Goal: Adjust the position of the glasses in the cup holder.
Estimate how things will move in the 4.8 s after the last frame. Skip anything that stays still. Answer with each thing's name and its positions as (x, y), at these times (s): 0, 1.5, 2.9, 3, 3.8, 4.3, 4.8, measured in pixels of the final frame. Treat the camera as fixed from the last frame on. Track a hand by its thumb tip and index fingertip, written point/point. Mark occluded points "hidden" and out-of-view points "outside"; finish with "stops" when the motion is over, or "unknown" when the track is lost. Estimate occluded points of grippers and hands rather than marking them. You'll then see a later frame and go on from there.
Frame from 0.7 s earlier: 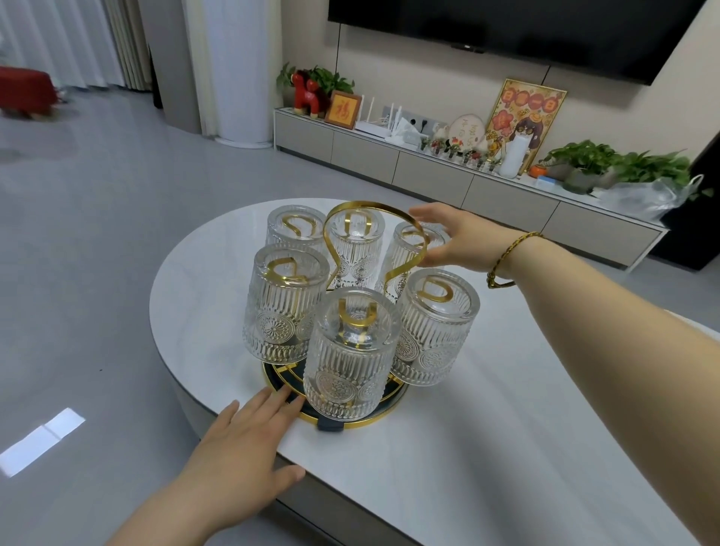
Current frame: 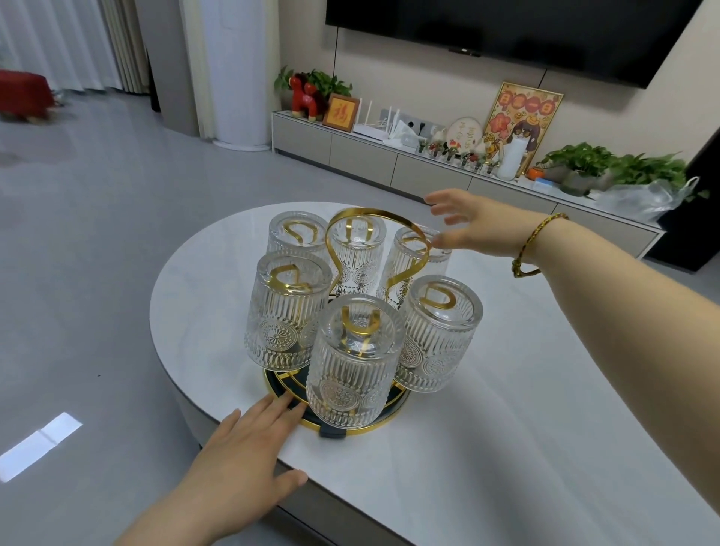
ribbed clear glass: (356, 254) (356, 246) (344, 241) stops
ribbed clear glass: (286, 311) (286, 311) (286, 311) (286, 311) (286, 311) (282, 312) (267, 315)
right hand: (422, 239)/(416, 198) (346, 241)/(344, 191) (271, 241)/(280, 205) (266, 235)/(278, 201) (248, 224)/(250, 174) (294, 320)/(259, 249) (276, 332)/(237, 246)

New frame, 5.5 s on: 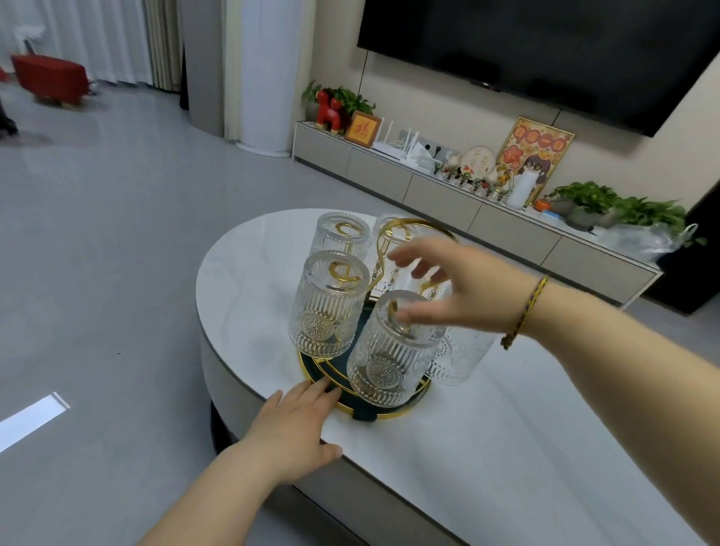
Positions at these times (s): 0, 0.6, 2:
right hand: (387, 316)/(374, 256) (399, 342)/(392, 263) (438, 269)/(453, 226)

